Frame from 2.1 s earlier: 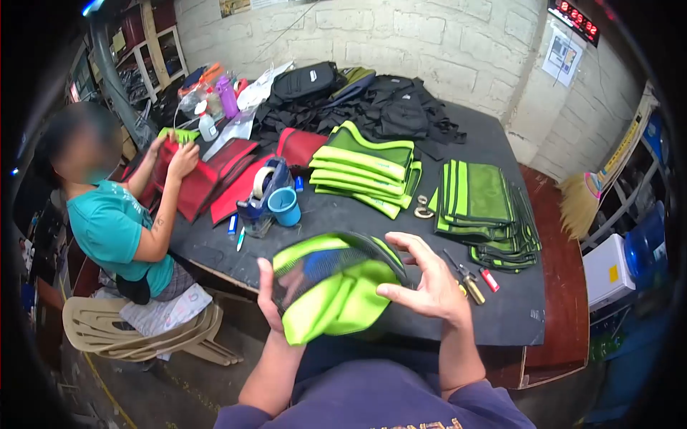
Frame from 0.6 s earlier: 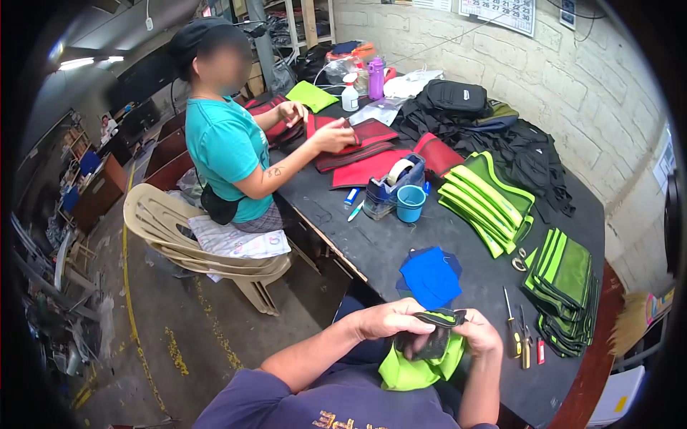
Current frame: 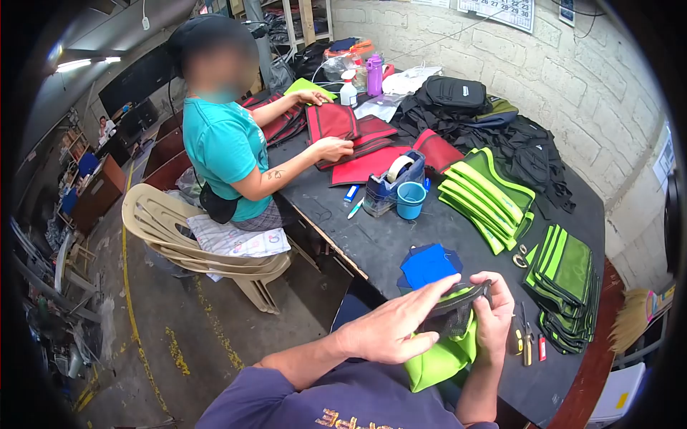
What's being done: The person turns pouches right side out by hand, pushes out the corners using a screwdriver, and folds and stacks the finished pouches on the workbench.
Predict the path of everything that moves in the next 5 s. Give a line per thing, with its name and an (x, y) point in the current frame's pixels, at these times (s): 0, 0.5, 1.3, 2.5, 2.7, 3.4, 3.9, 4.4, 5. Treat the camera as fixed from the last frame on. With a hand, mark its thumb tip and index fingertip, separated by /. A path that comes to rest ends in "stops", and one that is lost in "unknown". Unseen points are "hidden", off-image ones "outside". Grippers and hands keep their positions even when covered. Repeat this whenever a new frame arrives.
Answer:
lime green mesh zipper pouch: (447, 338) (345, 306) (234, 393) (324, 290) (380, 293) (453, 295) (488, 299) (509, 307) (532, 323)
left hand: (438, 326)/(456, 273) (331, 294)/(317, 271) (205, 382)/(210, 378) (323, 233)/(328, 241) (383, 232)/(389, 239) (453, 300)/(457, 279) (483, 298)/(493, 275) (513, 292)/(511, 276) (513, 335)/(526, 316)
right hand: (470, 296)/(473, 279) (358, 280)/(353, 270) (238, 382)/(214, 364) (328, 278)/(328, 270) (393, 275)/(387, 263) (456, 282)/(458, 270) (480, 308)/(494, 300) (510, 321)/(526, 310) (542, 319)/(550, 320)

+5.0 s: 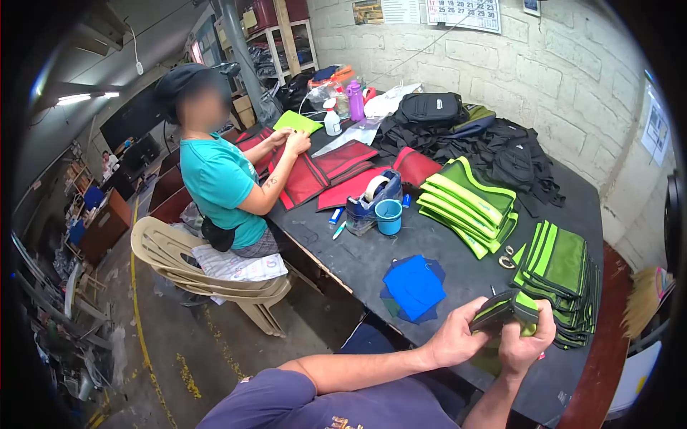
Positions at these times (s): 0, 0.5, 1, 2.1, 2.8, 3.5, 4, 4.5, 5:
lime green mesh zipper pouch: (505, 320) (455, 313) (451, 293) (482, 313) (464, 312) (469, 290) (462, 274) (457, 282) (414, 338)
left hand: (488, 333)/(499, 313) (448, 323)/(455, 301) (438, 309)/(454, 304) (480, 309)/(494, 302) (471, 304)/(482, 303) (444, 275)/(460, 277) (441, 238)/(437, 237) (431, 229)/(422, 192) (465, 274)/(458, 284)
right hand: (512, 313)/(521, 314) (451, 302)/(459, 303) (461, 261)/(460, 250) (497, 281)/(495, 279) (468, 278)/(462, 278) (507, 274)/(510, 272) (489, 304)/(497, 286) (492, 293)/(502, 277) (468, 296)/(461, 308)

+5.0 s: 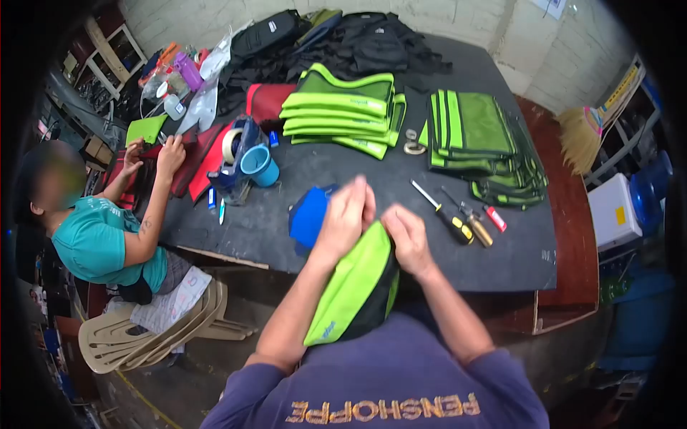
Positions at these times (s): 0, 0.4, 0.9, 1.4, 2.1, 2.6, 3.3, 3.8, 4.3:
lime green mesh zipper pouch: (354, 287) (348, 260) (363, 226) (354, 225) (358, 211) (310, 265) (361, 224) (371, 231) (300, 190)
left hand: (370, 189)/(368, 204) (361, 200)/(361, 214) (321, 165)/(334, 175) (312, 151)/(331, 159) (300, 251)/(310, 219) (311, 189)/(306, 171) (311, 158)/(314, 161) (324, 187)/(334, 163) (222, 142)/(243, 134)
right hand: (387, 211)/(387, 226) (414, 218)/(408, 224) (494, 189)/(502, 177) (429, 199)/(426, 181) (383, 257)/(369, 243) (370, 295)/(348, 251) (427, 207)/(450, 217) (424, 201)/(438, 185) (480, 198)/(487, 181)

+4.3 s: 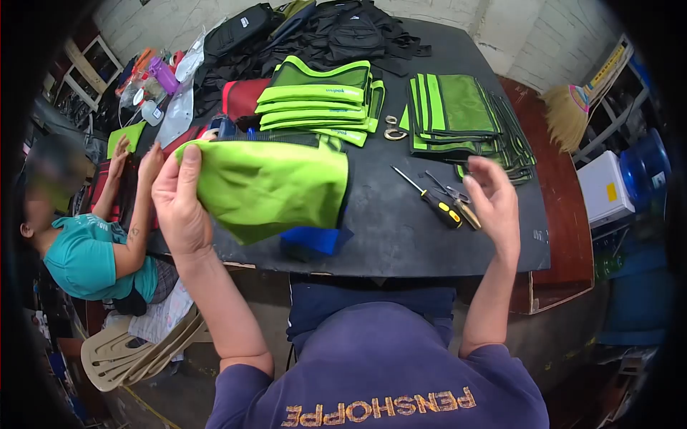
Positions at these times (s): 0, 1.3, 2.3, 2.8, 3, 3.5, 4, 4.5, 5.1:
lime green mesh zipper pouch: (274, 188) (385, 222) (380, 226) (395, 238) (367, 228) (380, 240) (379, 246) (380, 250) (387, 253)
left hand: (191, 147)/(212, 136) (319, 164)/(349, 148) (308, 167)/(338, 158) (328, 181)/(353, 174) (293, 166)/(323, 154) (326, 185)/(346, 179) (315, 183)/(345, 175) (316, 186)/(345, 185) (325, 197)/(354, 199)
right hand: (465, 181)/(472, 163) (386, 253)/(400, 212) (383, 241)/(369, 208) (379, 256)/(378, 220) (372, 270)/(375, 224) (377, 261)/(370, 223) (410, 242)/(381, 219) (390, 258)/(375, 231) (404, 256)/(387, 239)

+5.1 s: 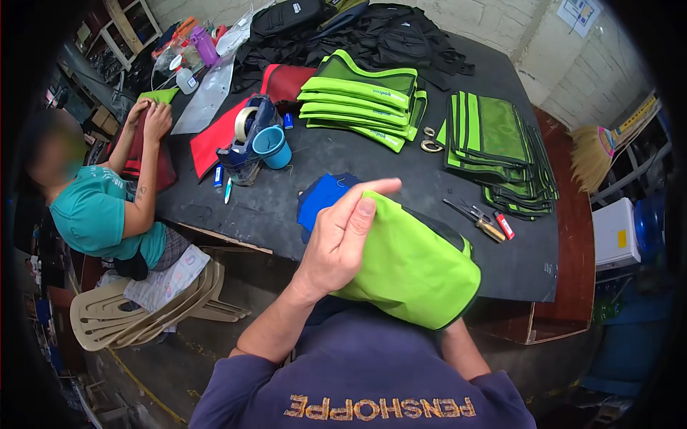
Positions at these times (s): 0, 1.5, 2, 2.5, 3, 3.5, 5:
lime green mesh zipper pouch: (413, 261) (413, 270) (402, 263) (388, 257) (426, 245) (399, 250) (407, 249)
left hand: (376, 195)/(399, 202) (377, 201)/(403, 198) (355, 191)/(392, 193) (348, 176)/(370, 163) (373, 244)/(397, 221) (392, 209)/(402, 189) (383, 189)/(407, 177)
right hand: (425, 267)/(410, 247) (403, 272)/(390, 244) (398, 271)/(385, 240) (413, 285)/(416, 246) (444, 248)/(428, 226) (414, 262)/(430, 239) (411, 260)/(432, 240)

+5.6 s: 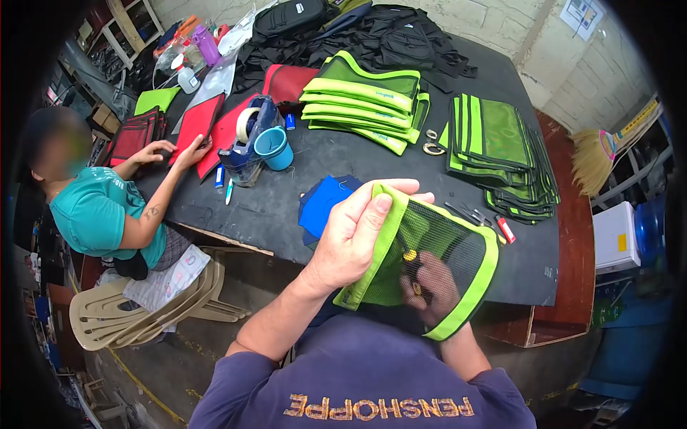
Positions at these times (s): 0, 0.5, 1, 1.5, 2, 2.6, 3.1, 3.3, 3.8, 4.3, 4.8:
lime green mesh zipper pouch: (421, 261) (421, 260) (426, 270) (413, 268) (414, 271) (423, 280) (415, 277) (419, 280) (418, 275) (413, 276) (412, 275)
black and yellow screwdriver: (411, 263) (415, 262) (412, 270) (417, 266) (415, 272) (408, 278) (411, 279) (406, 282) (412, 277) (420, 279) (419, 274)
left hand: (389, 194)/(414, 184) (380, 195)/(409, 186) (384, 208)/(407, 206) (380, 209)/(408, 205) (358, 202)/(403, 217) (388, 223)/(408, 222) (372, 213)/(409, 214) (379, 219)/(410, 225) (374, 214)/(413, 211) (359, 207)/(408, 202) (378, 218)/(407, 201)
right hand: (407, 275)/(417, 258) (401, 275)/(415, 263) (397, 290)/(408, 275) (402, 276)/(426, 263) (397, 287)/(415, 264) (396, 300)/(405, 284) (395, 291)/(416, 275) (396, 298)/(407, 283) (391, 291)/(417, 272) (408, 293)/(430, 276) (404, 288)/(426, 272)

